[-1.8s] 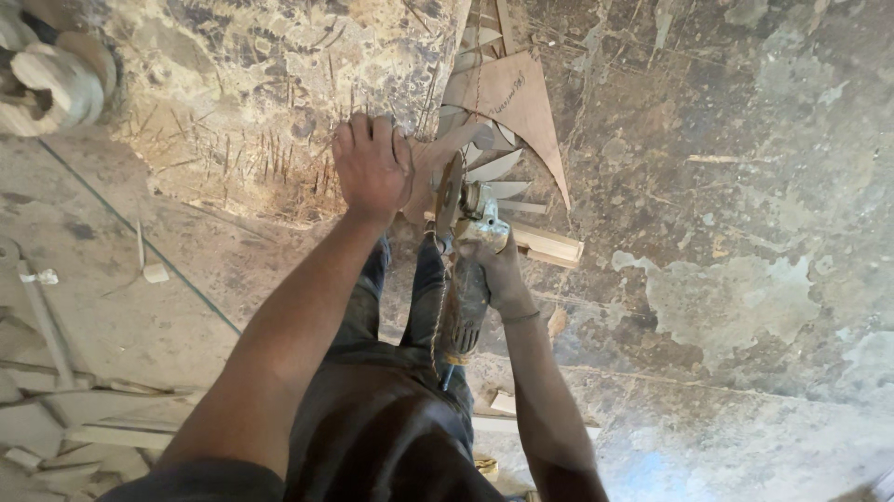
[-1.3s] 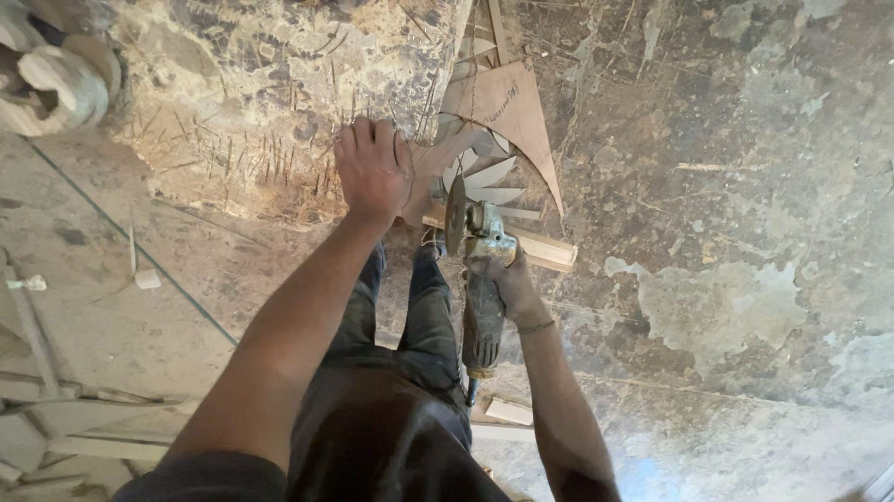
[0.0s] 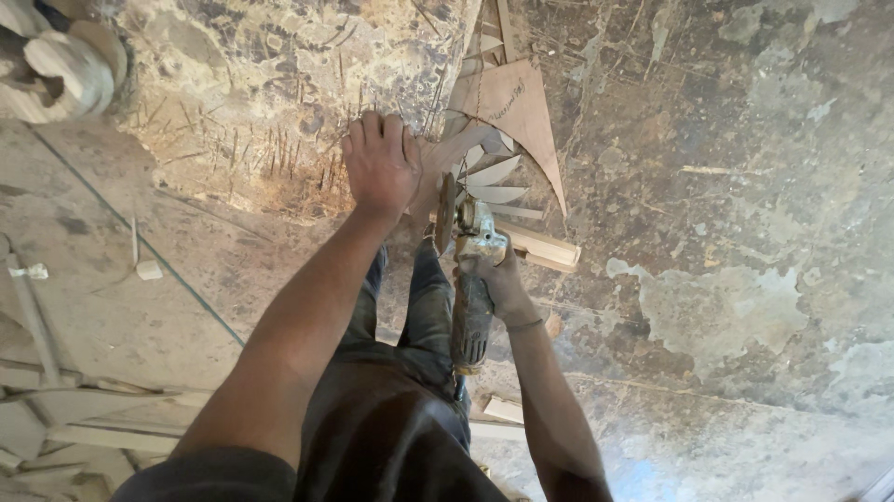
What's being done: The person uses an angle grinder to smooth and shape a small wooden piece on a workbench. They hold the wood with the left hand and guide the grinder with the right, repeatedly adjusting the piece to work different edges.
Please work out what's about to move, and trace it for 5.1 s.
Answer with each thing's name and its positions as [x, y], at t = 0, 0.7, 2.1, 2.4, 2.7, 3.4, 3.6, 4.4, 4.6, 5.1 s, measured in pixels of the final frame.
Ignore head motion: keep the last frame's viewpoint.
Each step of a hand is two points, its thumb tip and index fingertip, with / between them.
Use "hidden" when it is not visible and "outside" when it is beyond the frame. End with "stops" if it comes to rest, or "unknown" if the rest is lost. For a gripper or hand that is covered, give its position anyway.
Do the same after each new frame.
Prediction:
angle grinder: [475, 268] [476, 269] [490, 259] [496, 258] [515, 261] [502, 259] [511, 264] [520, 259] [524, 249] [518, 257]
carved leaf-shaped wooden piece: [427, 163] [428, 162] [437, 159] [437, 160] [438, 160] [432, 162] [432, 161] [420, 143] stops
left hand: [407, 134]/[396, 130] [405, 133]/[396, 128] [417, 123]/[405, 117] [419, 123]/[407, 119] [419, 124]/[408, 121] [414, 123]/[402, 119] [415, 122]/[400, 119] [385, 114]/[373, 118] [387, 114]/[377, 120] [390, 116]/[380, 123]
right hand: [463, 264]/[477, 234] [465, 265]/[479, 235] [478, 256]/[485, 219] [483, 258]/[490, 223] [499, 268]/[500, 217] [485, 261]/[490, 213] [495, 268]/[498, 222] [504, 264]/[506, 219] [507, 256]/[504, 206] [500, 262]/[501, 214]

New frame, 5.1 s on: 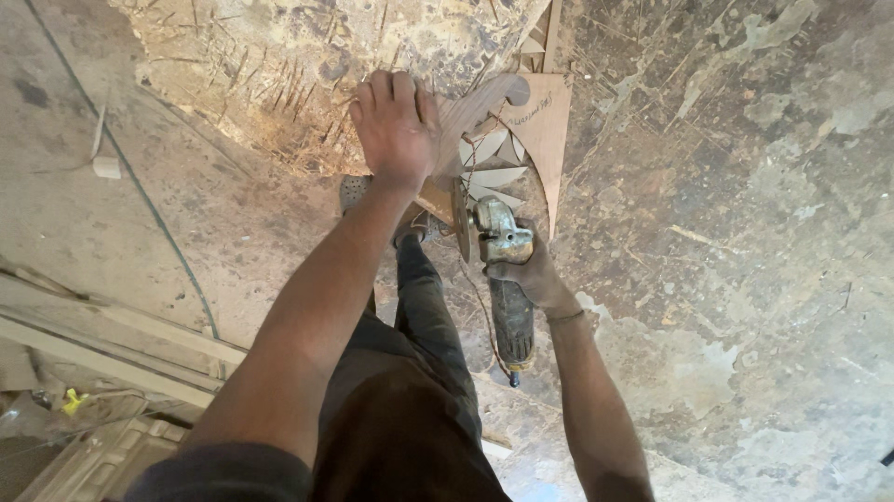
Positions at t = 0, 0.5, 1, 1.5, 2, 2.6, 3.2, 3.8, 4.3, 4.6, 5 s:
angle grinder: [506, 271] [507, 277] [504, 273] [502, 292] [492, 277] [460, 276] [424, 280] [452, 278] [432, 286] [446, 271] [429, 287]
left hand: [422, 90]/[410, 94] [425, 88]/[413, 92] [424, 87]/[413, 90] [402, 94]/[390, 91] [441, 98]/[424, 91] [447, 96]/[427, 90] [447, 94]/[428, 90] [450, 103]/[448, 67] stops
right hand: [487, 271]/[501, 223] [488, 278]/[502, 228] [485, 275]/[499, 227] [489, 290]/[508, 246] [478, 275]/[500, 238] [450, 268]/[472, 242] [421, 276]/[442, 254] [451, 269]/[470, 248] [431, 276]/[450, 256] [447, 262]/[455, 247] [428, 281]/[441, 261]

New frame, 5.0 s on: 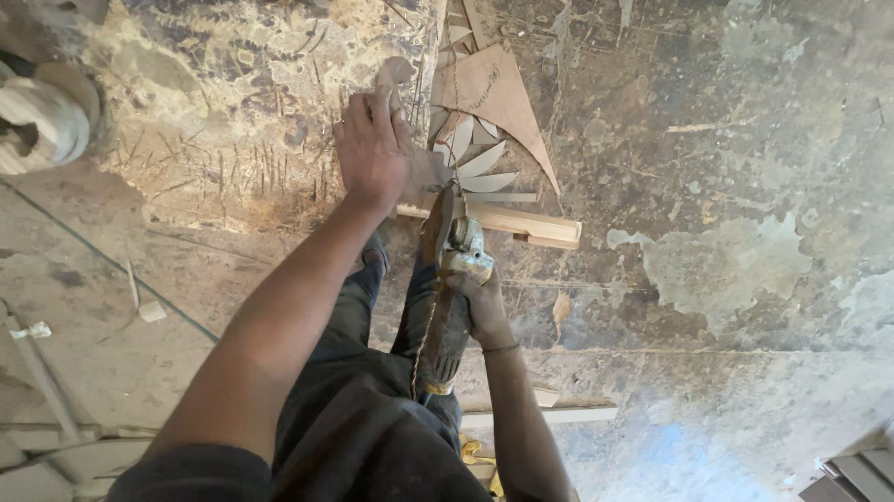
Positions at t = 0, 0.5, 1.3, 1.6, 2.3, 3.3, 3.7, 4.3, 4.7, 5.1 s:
angle grinder: [455, 286] [534, 259] [545, 207] [550, 208] [541, 259] [473, 266] [483, 276] [592, 268] [633, 257] [621, 288]
carved leaf-shaped wooden piece: [411, 144] [416, 151] [415, 160] [415, 160] [414, 144] [408, 167] [407, 167] [377, 127] [365, 150] [370, 140]
left hand: [398, 119]/[384, 90] [412, 121]/[396, 100] [412, 124]/[391, 100] [415, 121]/[394, 101] [417, 114]/[386, 85] [392, 117]/[386, 83] [395, 108]/[387, 76] [332, 69]/[305, 56] [331, 177]/[325, 172] [307, 197]/[328, 163]
right hand: [452, 281]/[456, 258] [517, 265]/[515, 216] [535, 221]/[510, 170] [540, 225]/[516, 178] [529, 257]/[531, 221] [468, 260]/[470, 237] [479, 273]/[481, 251] [598, 257]/[589, 239] [651, 247]/[643, 222] [633, 280]/[630, 248]

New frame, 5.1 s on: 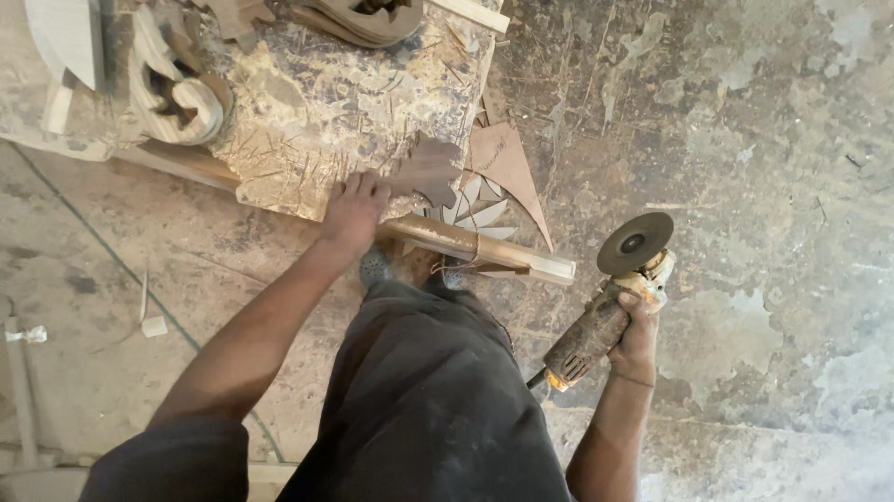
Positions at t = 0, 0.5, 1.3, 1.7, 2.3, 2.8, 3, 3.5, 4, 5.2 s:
angle grinder: [612, 307] [597, 319] [545, 243] [544, 239] [522, 277] [518, 282] [520, 270] [486, 299] [481, 287] [451, 288]
carved leaf-shaped wooden piece: [412, 173] [436, 179] [452, 180] [453, 177] stops
left hand: [354, 212]/[376, 187] [427, 157]/[414, 154] [442, 151]/[432, 152] [445, 153]/[434, 154] [449, 151]/[438, 150] [448, 152]/[439, 150] [448, 151]/[439, 148] [452, 147]/[439, 150] stops
right hand: [622, 298]/[619, 275] [600, 313]/[599, 292] [536, 249]/[523, 213] [535, 247]/[520, 208] [514, 279]/[514, 246] [509, 280]/[513, 247] [510, 273]/[512, 237] [481, 295]/[492, 271] [479, 282]/[480, 269] [457, 274]/[466, 261]

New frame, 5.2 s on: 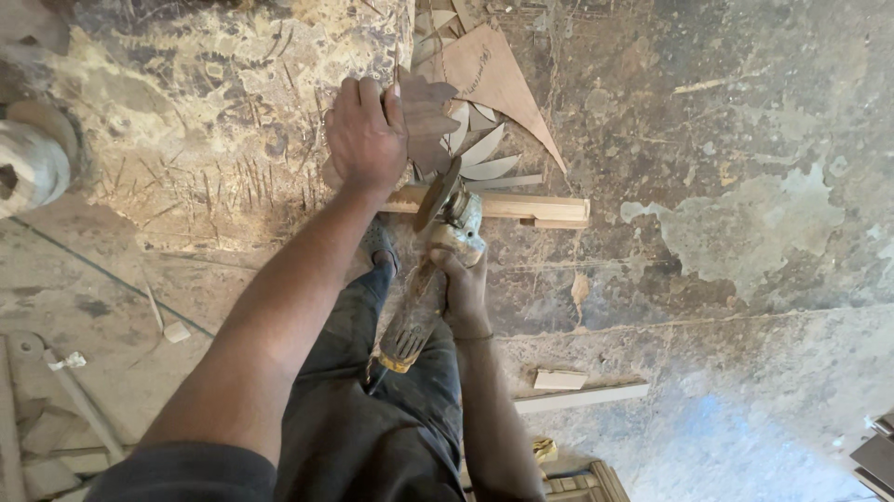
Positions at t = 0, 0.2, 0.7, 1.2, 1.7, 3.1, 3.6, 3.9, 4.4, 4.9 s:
angle grinder: [436, 271] [425, 282] [478, 285] [545, 254] [524, 227] [532, 226] [558, 248] [551, 223] [543, 193] [542, 196]
carved leaf-shaped wooden piece: [413, 125] [414, 124] [415, 133] [411, 135] [410, 136] [407, 136] [391, 133] [397, 131] stops
left hand: [392, 88]/[378, 96] [393, 84]/[380, 93] [408, 96]/[392, 98] [402, 91]/[388, 97] [402, 100]/[386, 106] [398, 101]/[384, 101] [375, 85]/[343, 75] [373, 96]/[332, 74] [373, 93]/[338, 80] [376, 95]/[339, 81]
right hand: [438, 253]/[449, 233] [427, 266]/[442, 247] [483, 269]/[483, 252] [534, 256]/[533, 218] [509, 233]/[503, 188] [518, 234]/[507, 183] [546, 250]/[540, 213] [540, 229]/[529, 187] [525, 202]/[511, 156] [527, 206]/[513, 159]

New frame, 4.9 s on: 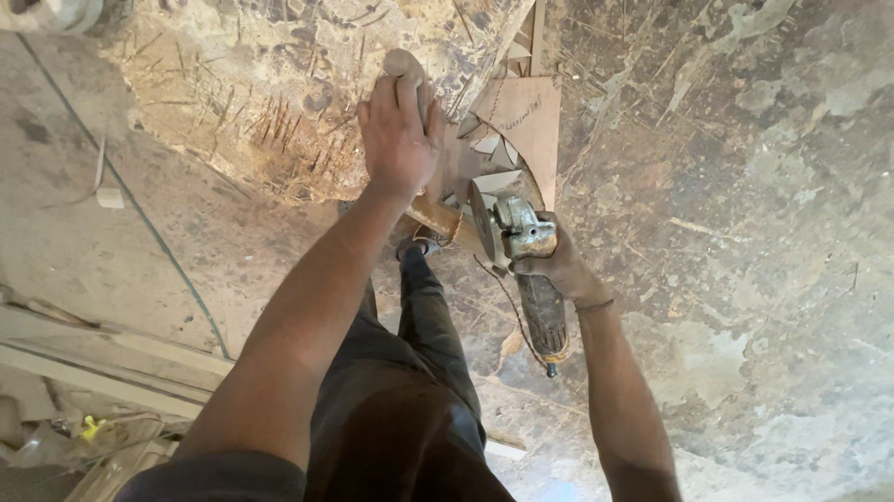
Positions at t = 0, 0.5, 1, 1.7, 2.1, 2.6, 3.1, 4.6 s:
angle grinder: [532, 265] [487, 287] [442, 293] [431, 289] [448, 312] [500, 305] [475, 291] [511, 313]
carved leaf-shaped wooden piece: [441, 149] [442, 149] [447, 150] [450, 149] [447, 145] [446, 141] [442, 145] [442, 128]
left hand: [439, 105]/[413, 74] [443, 106]/[422, 77] [446, 103]/[424, 73] [447, 97]/[427, 70] [451, 98]/[436, 65] [451, 112]/[433, 97] [450, 109]/[432, 99] [446, 70]/[425, 69]
right hand: [516, 267]/[525, 219] [477, 282]/[497, 248] [439, 290]/[460, 266] [432, 280]/[447, 263] [447, 304]/[459, 285] [493, 302]/[505, 276] [467, 286]/[485, 254] [506, 306]/[511, 288]

